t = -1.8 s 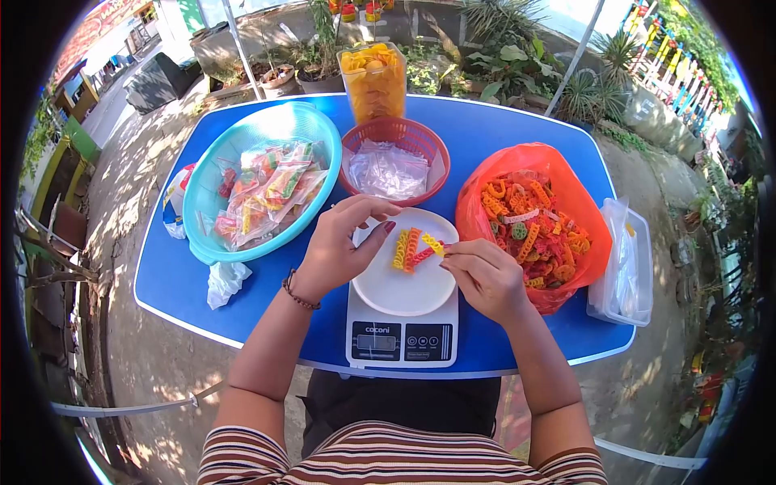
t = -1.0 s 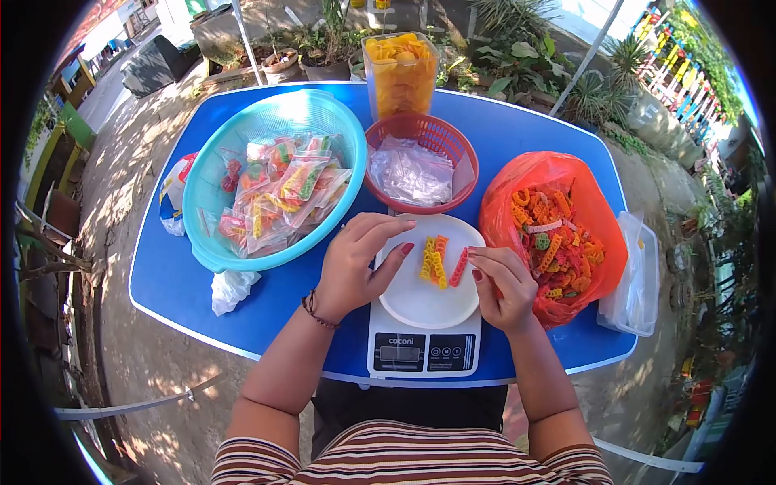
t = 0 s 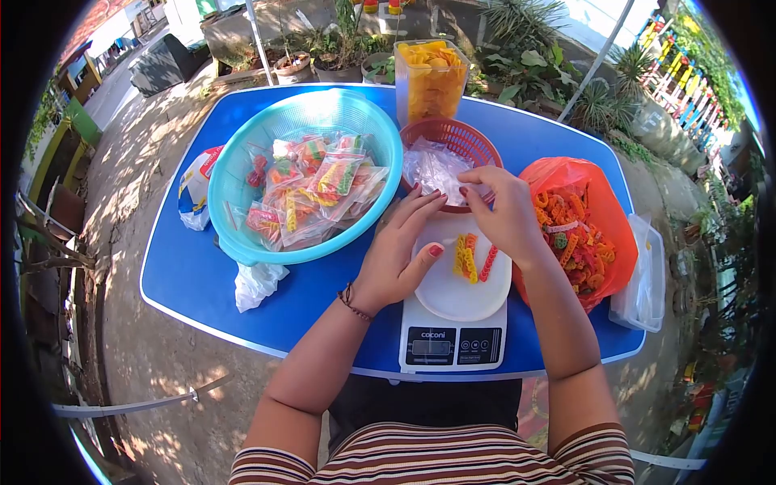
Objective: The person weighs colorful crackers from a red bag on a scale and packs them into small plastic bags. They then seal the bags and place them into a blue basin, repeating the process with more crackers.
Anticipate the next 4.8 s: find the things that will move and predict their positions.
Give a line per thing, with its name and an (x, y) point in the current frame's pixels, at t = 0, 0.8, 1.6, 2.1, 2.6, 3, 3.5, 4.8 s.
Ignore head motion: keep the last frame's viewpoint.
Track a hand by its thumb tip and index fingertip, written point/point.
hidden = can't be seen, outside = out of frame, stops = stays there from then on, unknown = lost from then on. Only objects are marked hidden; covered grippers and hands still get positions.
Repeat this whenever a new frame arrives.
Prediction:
yellow lattice cracker: (469, 264) (469, 264) (469, 264) (499, 235) (481, 260) (464, 270) (442, 285) (443, 278)
orange lattice cracker: (470, 244) (470, 244) (470, 244) (470, 244) (470, 244) (470, 244) (470, 244) (499, 248)
small clear zip bag: hidden (436, 238) (433, 243) (437, 258) (440, 269) (449, 265) (447, 273) (446, 266)
left hand: (445, 249)/(439, 197) (426, 216)/(444, 215) (424, 223)/(438, 226) (453, 270)/(444, 260) (458, 283)/(454, 261) (452, 260)/(456, 248) (451, 260)/(458, 247) (451, 265)/(451, 244)
right hand: (466, 190)/(462, 181) (442, 296)/(437, 290) (474, 270)/(480, 246) (502, 243)/(499, 225) (480, 267)/(483, 252) (473, 277)/(478, 260) (458, 282)/(464, 268) (512, 246)/(524, 229)

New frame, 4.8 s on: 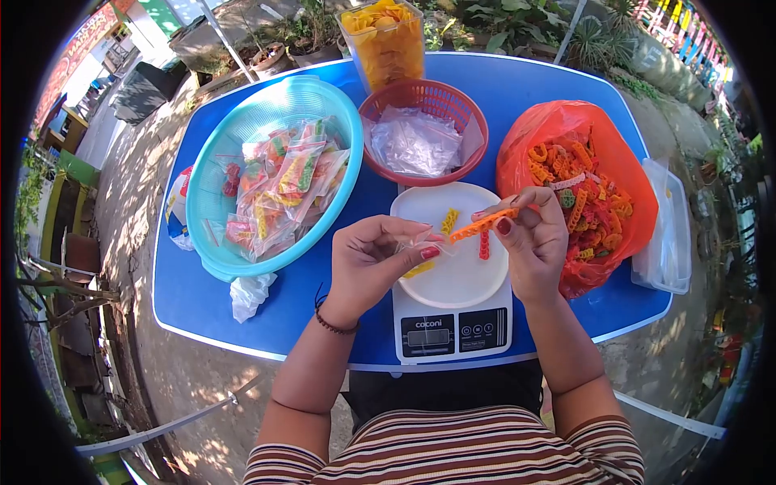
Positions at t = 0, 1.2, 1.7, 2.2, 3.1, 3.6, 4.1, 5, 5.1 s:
yellow lattice cracker: (418, 269) (407, 252) (415, 266) (424, 279) (413, 258) (413, 261) (412, 259) (409, 249) (409, 250)
yellow lattice cracker: (450, 221) (441, 229) (482, 211) (455, 240) (398, 242) hidden hidden hidden hidden
orange lattice cracker: (483, 224) (401, 231) (401, 267) (402, 261) (405, 251) (423, 249) (422, 247) (416, 235) (416, 236)
red lattice cracker: (484, 244) (484, 244) (484, 244) (484, 236) (484, 226) (482, 229) (447, 294) (446, 253) (435, 249)
small clear zip bag: (422, 253) (399, 229) (410, 247) (423, 257) (407, 236) (417, 241) (417, 241) (408, 230) (408, 232)
left hand: (428, 251)/(425, 227) (379, 208)/(388, 198) (414, 233)/(420, 220) (431, 255)/(438, 235) (385, 209)/(412, 212) (416, 231)/(417, 214) (416, 229)/(416, 213) (406, 219)/(396, 197) (406, 219)/(395, 198)
right hand: (498, 221)/(512, 197) (458, 240)/(452, 222) (499, 217)/(503, 209) (465, 247)/(473, 236) (488, 222)/(495, 215) (489, 231)/(473, 213) (470, 266)/(464, 255) (458, 255)/(446, 238) (456, 259)/(445, 244)

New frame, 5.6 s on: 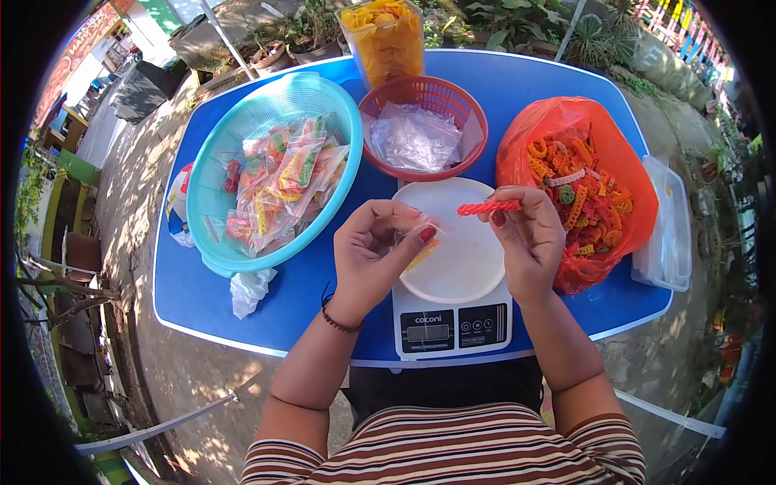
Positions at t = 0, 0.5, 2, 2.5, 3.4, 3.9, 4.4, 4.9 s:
yellow lattice cracker: (421, 256) (425, 275) (448, 266) hidden hidden hidden hidden hidden
orange lattice cracker: (429, 246) (434, 263) (456, 260) hidden hidden hidden hidden hidden
red lattice cracker: (487, 207) (467, 225) (439, 260) hidden hidden hidden hidden hidden
small clear zip bag: (421, 241) (432, 256) (451, 256) (454, 243) (359, 167) (316, 135) stops
left hand: (423, 233)/(412, 212) (431, 243)/(439, 216) (437, 246)/(436, 238) (436, 247)/(434, 240) (330, 188)/(307, 161) (412, 226)/(421, 197) (529, 257)/(544, 226) (555, 270)/(558, 222)
right hand: (493, 216)/(497, 195) (466, 239)/(476, 218) (469, 250)/(474, 244) (472, 237)/(477, 236) (341, 166)/(324, 147) (438, 210)/(430, 201) (556, 206)/(552, 179) (602, 193)/(595, 172)

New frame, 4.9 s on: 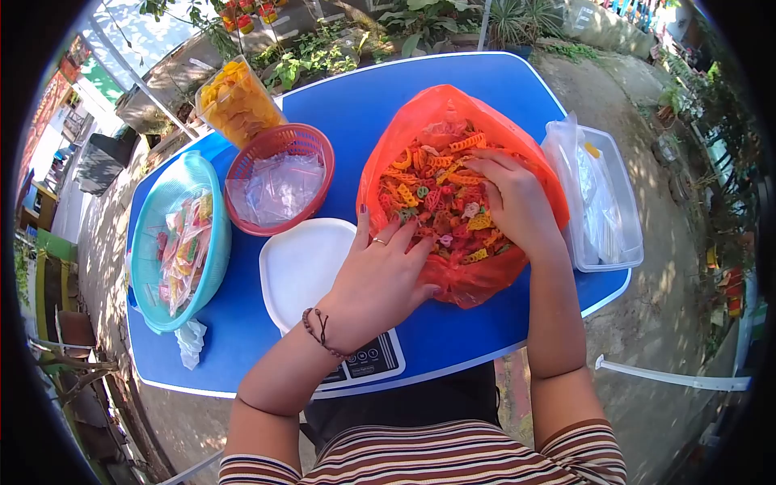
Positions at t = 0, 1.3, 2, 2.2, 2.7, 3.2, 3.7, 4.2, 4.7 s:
orange lattice cracker: hidden (395, 211) (289, 299) (288, 299) (285, 288) (282, 275) stops
orange lattice cracker: hidden hidden hidden hidden hidden hidden (404, 240) (414, 260) (402, 256)
left hand: (433, 289)/(427, 236) (400, 242)/(399, 201) (307, 270)/(301, 261) (306, 267)/(298, 258) (355, 258)/(359, 235) (403, 287)/(403, 253) (393, 259)/(391, 242) (395, 276)/(396, 264) (385, 270)/(386, 257)
right hand: (487, 186)/(469, 165) (425, 217)/(420, 204) (364, 303)/(345, 306) (362, 302)/(340, 299) (414, 233)/(397, 220) (426, 223)/(413, 190) (410, 243)/(417, 244) (465, 197)/(463, 167) (459, 205)/(466, 202)

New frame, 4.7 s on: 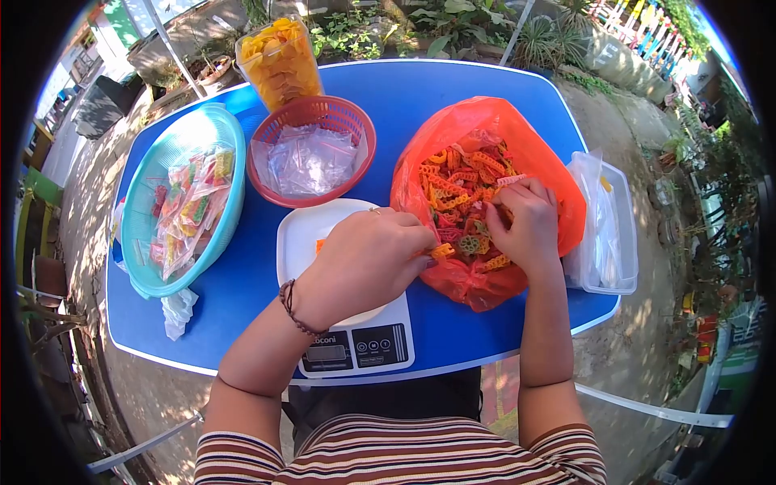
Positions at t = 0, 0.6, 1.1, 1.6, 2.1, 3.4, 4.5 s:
orange lattice cracker: (443, 251) (411, 209) (339, 246) (328, 262) hidden hidden (333, 262)
orange cracker piece: hidden (456, 199) (378, 249) (369, 260) hidden hidden hidden
white lattice cracker: hidden hidden hidden hidden hidden (421, 216) (355, 261)
left hand: (423, 262)/(425, 249) (399, 232)/(404, 213) (343, 245)/(348, 222) (339, 247)/(339, 234) (418, 250)/(451, 200) (414, 213)/(406, 192) (337, 236)/(346, 214)
right hand: (489, 211)/(496, 209) (472, 213)/(465, 195) (410, 270)/(397, 258) (403, 278)/(389, 268) (458, 227)/(458, 220) (437, 242)/(440, 233) (398, 289)/(372, 280)

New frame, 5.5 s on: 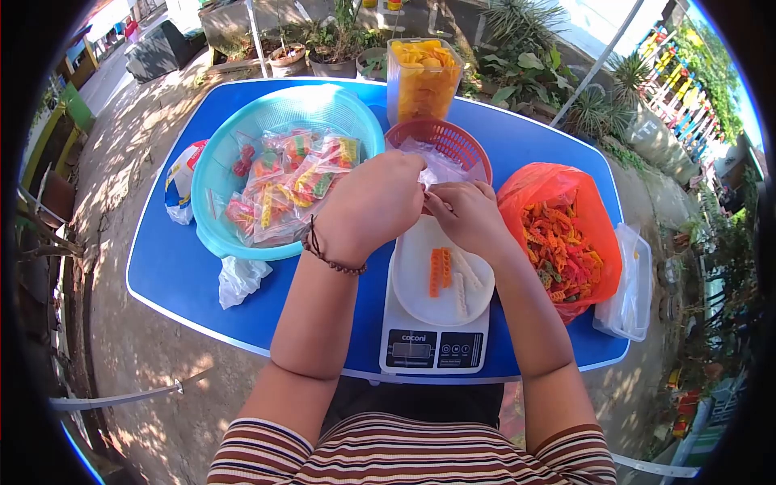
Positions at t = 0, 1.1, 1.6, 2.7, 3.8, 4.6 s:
white lattice cracker: (466, 268) (466, 268) (466, 268) (480, 248) (490, 264) (442, 251)
small clear zip bag: (427, 184) (467, 169) (484, 170) (437, 209) (458, 261) (435, 233)
left hand: (413, 186)/(412, 174) (465, 144)/(455, 163) (496, 137)/(505, 140) (431, 212)/(432, 201) (467, 262)/(468, 257) (420, 205)/(438, 217)
right hand: (428, 205)/(430, 211) (493, 170)/(498, 165) (504, 219)/(513, 215) (480, 260)/(484, 247) (487, 271)/(497, 262) (457, 280)/(465, 270)

